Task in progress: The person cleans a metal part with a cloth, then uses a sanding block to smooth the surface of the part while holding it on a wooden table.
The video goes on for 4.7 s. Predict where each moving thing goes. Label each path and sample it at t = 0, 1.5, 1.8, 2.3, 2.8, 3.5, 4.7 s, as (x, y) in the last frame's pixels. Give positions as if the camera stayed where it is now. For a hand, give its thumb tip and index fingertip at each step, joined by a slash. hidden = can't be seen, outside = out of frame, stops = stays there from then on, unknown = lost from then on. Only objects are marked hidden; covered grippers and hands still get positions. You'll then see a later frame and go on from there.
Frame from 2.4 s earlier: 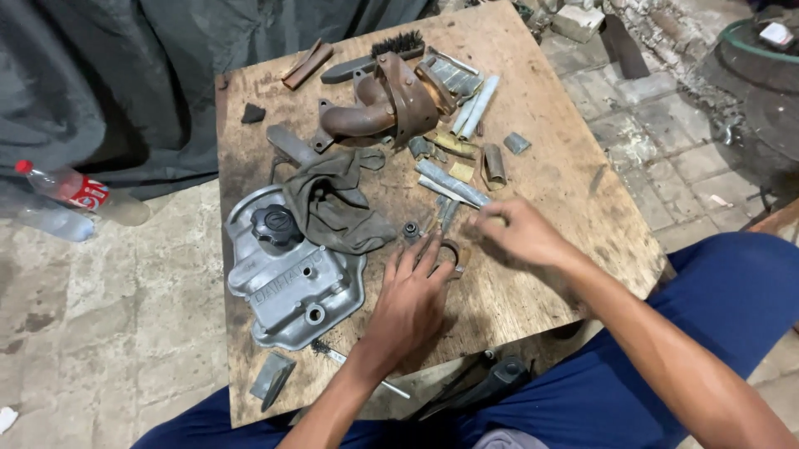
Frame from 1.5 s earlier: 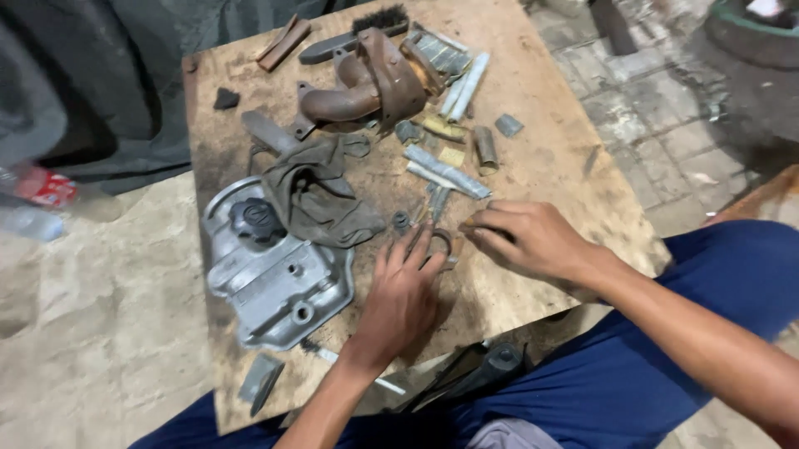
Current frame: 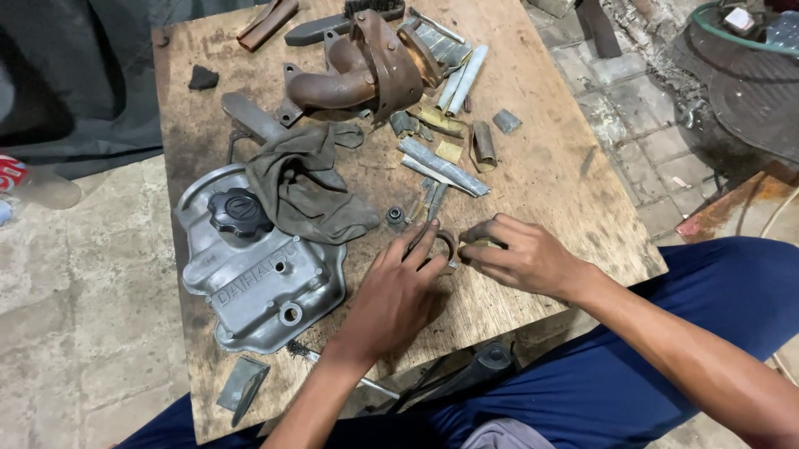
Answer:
folded brown sandpaper piece: (478, 237) (473, 240) (474, 238) (471, 240) (473, 237) (472, 239) (502, 206)
right hand: (470, 258)/(464, 253) (472, 252)/(463, 246) (472, 251)/(462, 243) (468, 261)/(462, 258) (472, 257)/(465, 251) (465, 261)/(459, 253) (495, 210)/(491, 202)

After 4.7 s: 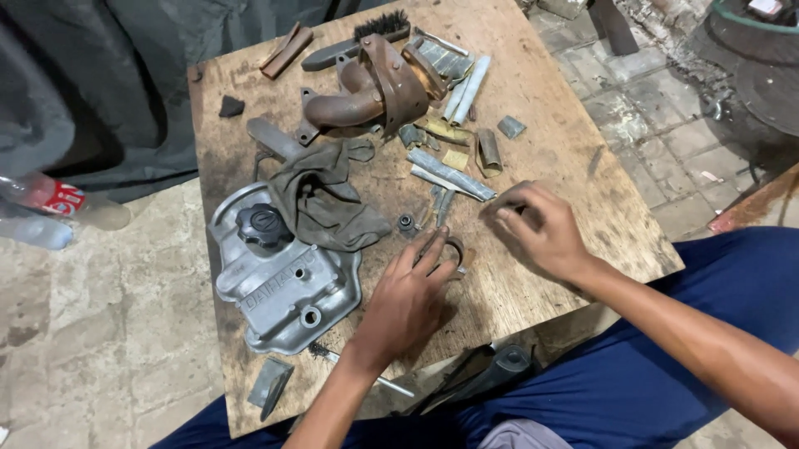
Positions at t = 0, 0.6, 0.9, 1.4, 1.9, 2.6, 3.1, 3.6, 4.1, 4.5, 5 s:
folded brown sandpaper piece: (506, 207) (477, 235) (476, 236) (475, 237) (473, 235) (474, 232) (476, 231) (480, 235) (477, 239) (473, 249) (474, 249)
left hand: (452, 305)/(452, 270) (451, 285)/(447, 271) (446, 283)/(449, 272) (455, 301)/(446, 272) stops
right hand: (499, 211)/(495, 205) (475, 255)/(471, 252) (473, 256)/(468, 253) (466, 262)/(463, 257) (464, 259)/(461, 254) (471, 254)/(467, 253) (470, 248)/(468, 246) (474, 251)/(474, 250) (471, 258)/(469, 255) (465, 275)/(464, 270) (464, 272)/(466, 270)

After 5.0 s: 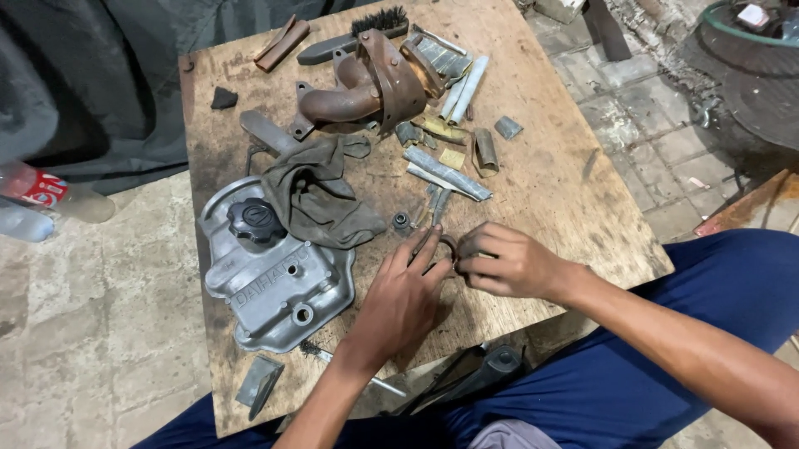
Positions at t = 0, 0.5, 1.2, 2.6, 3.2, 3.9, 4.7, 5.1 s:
folded brown sandpaper piece: (469, 247) (484, 241) (475, 241) (486, 237) (481, 236) (478, 237) stops
left hand: (450, 305)/(445, 270) (450, 308)/(446, 269) (452, 304)/(448, 270) (451, 289)/(449, 268) (446, 298)/(445, 276) (447, 312)/(438, 280) stops
right hand: (460, 270)/(461, 268) (477, 246)/(472, 241) (471, 256)/(470, 255) (479, 259)/(473, 254) (479, 258)/(472, 248) (484, 257)/(464, 254) (478, 261)/(462, 253) (471, 261)/(460, 256)

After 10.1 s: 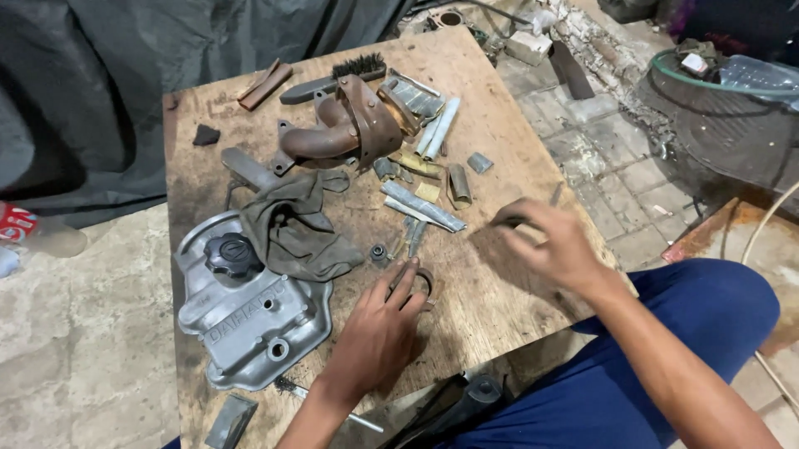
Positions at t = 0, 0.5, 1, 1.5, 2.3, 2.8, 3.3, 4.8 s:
folded brown sandpaper piece: (509, 221) (462, 265) (454, 253) (436, 254) (439, 262) (449, 248) (441, 266) (444, 266)
left hand: (421, 337)/(417, 311) (416, 323)/(420, 304) (413, 314)/(419, 296) stops
right hand: (502, 231)/(497, 219) (459, 276)/(460, 278) (459, 260)/(442, 268) (438, 269)/(432, 264) (430, 278)/(436, 270) (438, 249)/(438, 239) (430, 274)/(435, 272) (436, 274)/(437, 274)

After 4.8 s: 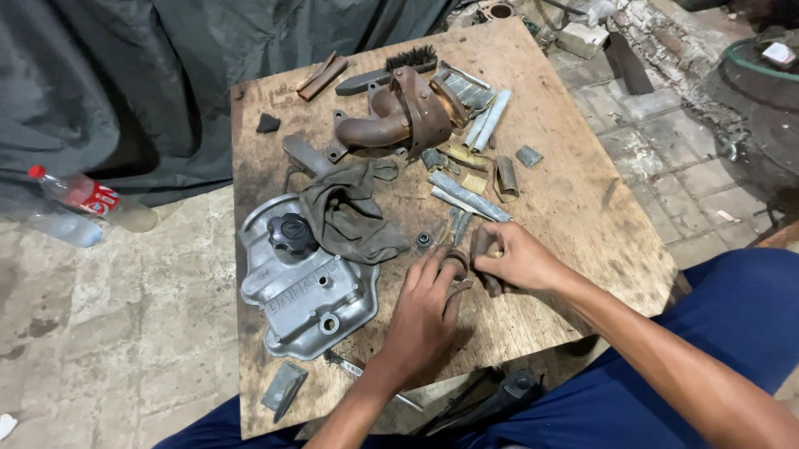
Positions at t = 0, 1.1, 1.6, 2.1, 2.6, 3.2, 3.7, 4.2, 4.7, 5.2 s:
right hand: (479, 264)/(481, 264) (478, 272)/(473, 266) (479, 262)/(474, 256) (491, 236)/(477, 218) (481, 262)/(486, 260) (484, 269)/(490, 267) (482, 265)/(487, 264) (482, 271)/(485, 268) (480, 275)/(484, 273) (482, 266)/(485, 264)

